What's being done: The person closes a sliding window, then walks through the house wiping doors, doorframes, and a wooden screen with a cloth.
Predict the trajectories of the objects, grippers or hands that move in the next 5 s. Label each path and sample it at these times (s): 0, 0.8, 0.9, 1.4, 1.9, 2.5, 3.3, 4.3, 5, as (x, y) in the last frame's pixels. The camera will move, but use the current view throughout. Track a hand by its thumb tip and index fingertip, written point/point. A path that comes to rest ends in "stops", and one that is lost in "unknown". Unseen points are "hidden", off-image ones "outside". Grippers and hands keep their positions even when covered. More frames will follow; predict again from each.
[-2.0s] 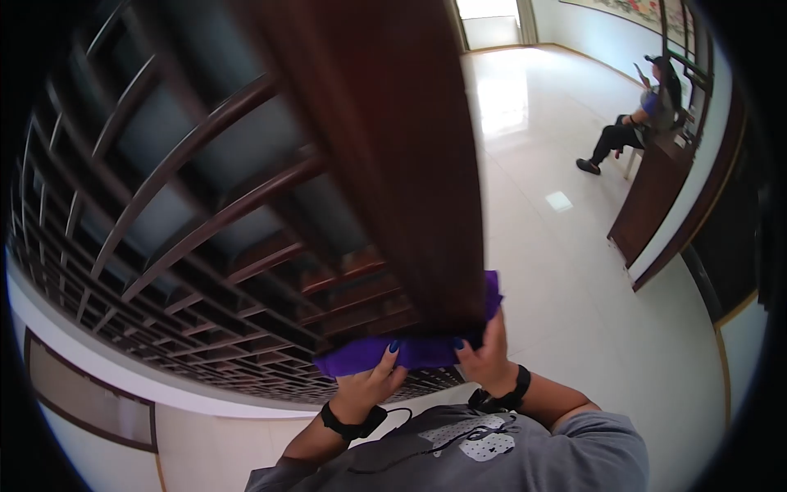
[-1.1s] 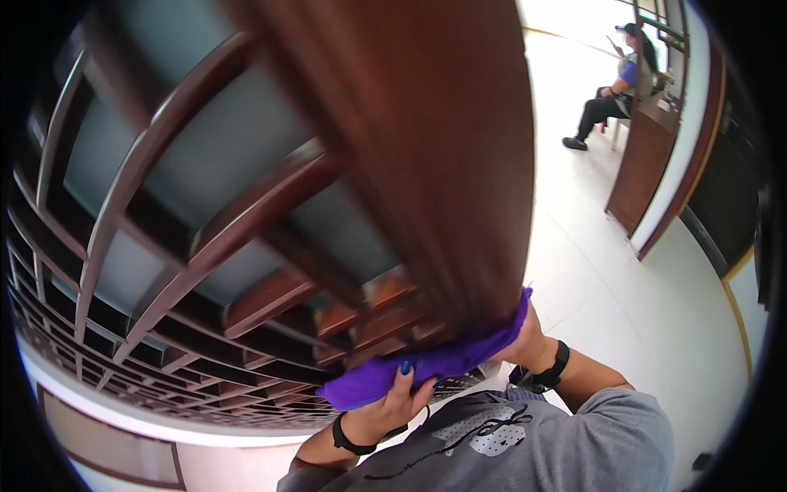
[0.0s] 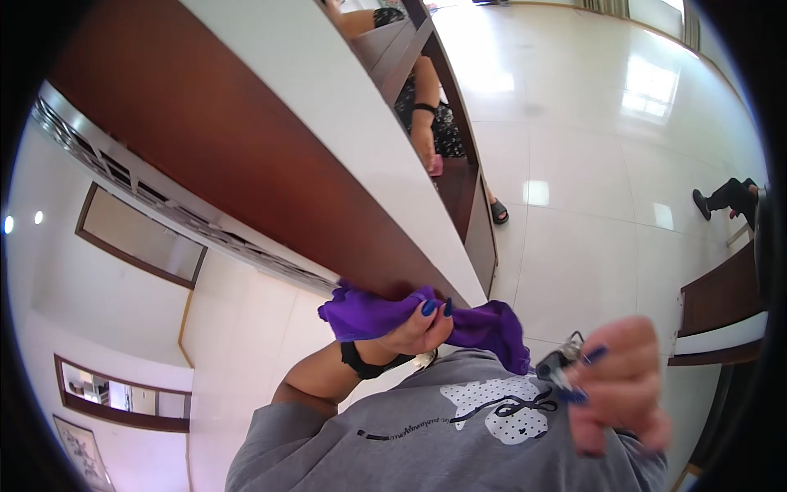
purple cloth: (400, 315) (398, 313) (385, 306) (369, 300) (353, 291) (357, 294) (379, 304) (387, 314) (549, 461)
left hand: (426, 304)/(418, 300) (446, 324)/(456, 310) (427, 323)/(431, 309) (388, 316)/(386, 309) (347, 310)/(327, 280) (358, 315)/(329, 278) (388, 322)/(383, 298) (380, 321)/(364, 294) (498, 465)/(521, 451)
right hand: (571, 457)/(613, 433) outside/(469, 487) outside (386, 365)/(392, 345) (370, 340)/(384, 313) (379, 333)/(380, 308) (352, 340)/(352, 324) (367, 345)/(384, 331) (542, 477)/(553, 460)

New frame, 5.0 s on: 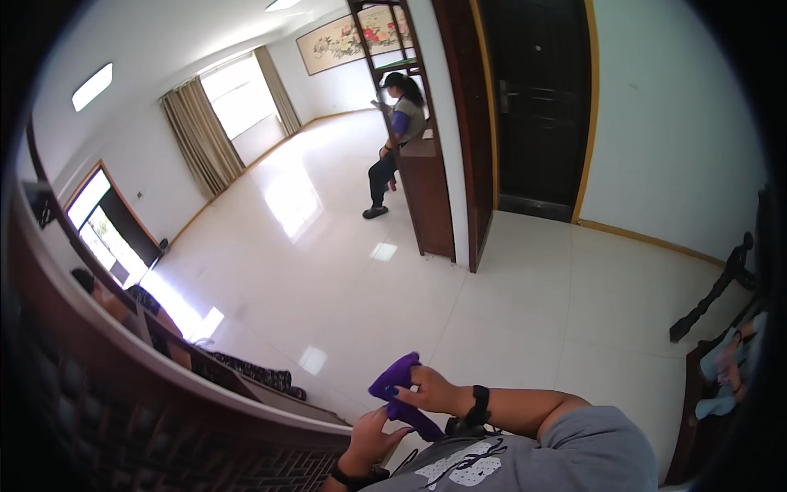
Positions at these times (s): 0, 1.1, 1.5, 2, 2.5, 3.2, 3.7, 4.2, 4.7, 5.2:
purple cloth: (398, 387) (508, 201) (512, 167) (498, 147) (465, 91) (464, 94) (464, 91) (463, 94) (464, 98) (465, 111)
left hand: (409, 430)/(396, 411) (508, 204)/(503, 210) (495, 174)/(490, 179) (480, 152)/(474, 154) (463, 103)/(459, 92) (464, 99)/(468, 91) (464, 95)/(464, 86) (465, 100)/(459, 88) (466, 104)/(458, 95) (466, 118)/(464, 108)
right hand: (395, 391)/(386, 384) (516, 196)/(520, 204) (528, 158)/(526, 163) (516, 142)/(519, 148) (479, 96)/(476, 89) (456, 103)/(455, 97) (459, 100)/(456, 93) (459, 104)/(456, 97) (460, 107)/(456, 99) (460, 117)/(456, 109)

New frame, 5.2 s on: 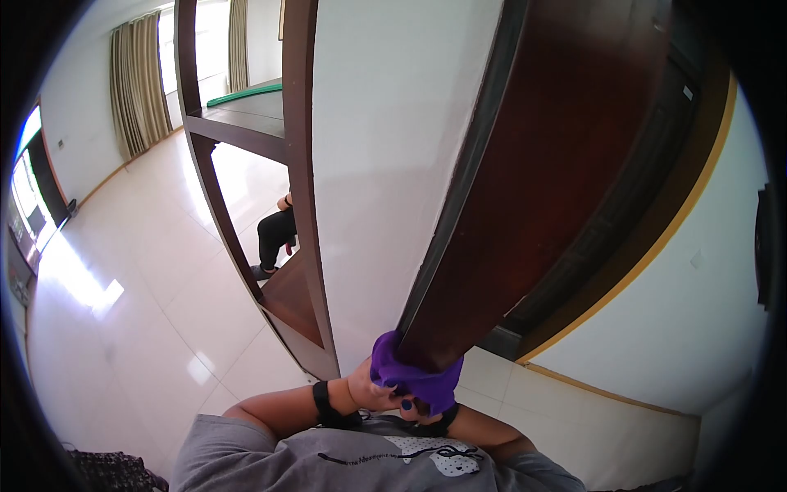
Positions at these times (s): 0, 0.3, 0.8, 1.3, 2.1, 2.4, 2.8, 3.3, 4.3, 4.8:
purple cloth: (418, 374) (435, 354) (416, 368) (500, 252) (431, 94) (557, 105) (481, 334) (506, 356) (464, 373) (444, 403)
left hand: (412, 393)/(419, 369) (423, 385)/(421, 355) (416, 401)/(419, 345) (489, 353)/(485, 238) (461, 151)/(476, 38) (489, 142)/(501, 71) (437, 394)/(468, 368) (470, 381)/(478, 374) (454, 393)/(470, 340) (425, 432)/(423, 405)
right hand: (393, 401)/(396, 348) (397, 393)/(403, 334) (408, 408)/(409, 343) (479, 350)/(483, 271) unknown

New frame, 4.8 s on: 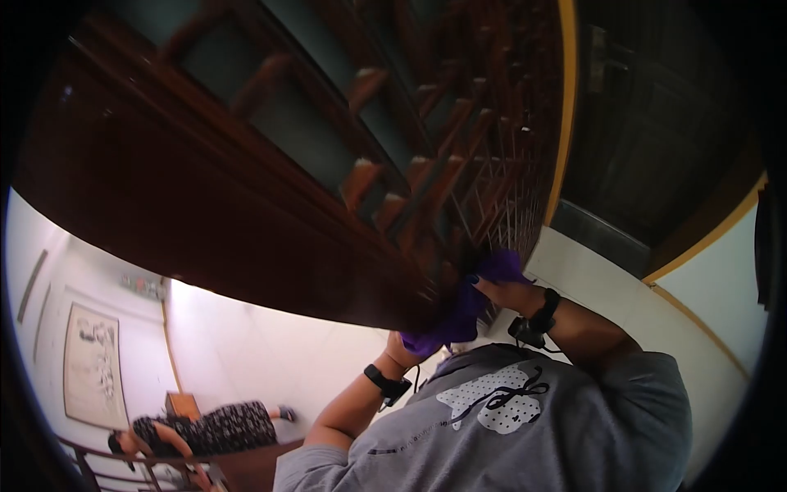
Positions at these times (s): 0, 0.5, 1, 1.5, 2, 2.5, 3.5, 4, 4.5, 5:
purple cloth: (460, 307) (461, 306) (455, 310) (455, 340) (470, 375) (473, 353) (470, 320) (467, 322) (461, 306) (457, 271)
left hand: (449, 332)/(448, 308) (450, 342)/(439, 319) (465, 328)/(470, 303) (459, 360)/(466, 344) (453, 394)/(461, 383) (441, 394)/(450, 380) (441, 361)/(445, 353) (436, 361)/(445, 346) (435, 347)/(444, 324) (437, 317)/(444, 294)
right hand: (470, 280)/(460, 266) (473, 306)/(462, 293) (462, 300)/(454, 291) (471, 336)/(468, 326) (472, 383)/(462, 361) (471, 359)/(460, 337) (457, 329)/(454, 314) (466, 329)/(452, 292) (455, 311)/(443, 280) (449, 280)/(432, 251)

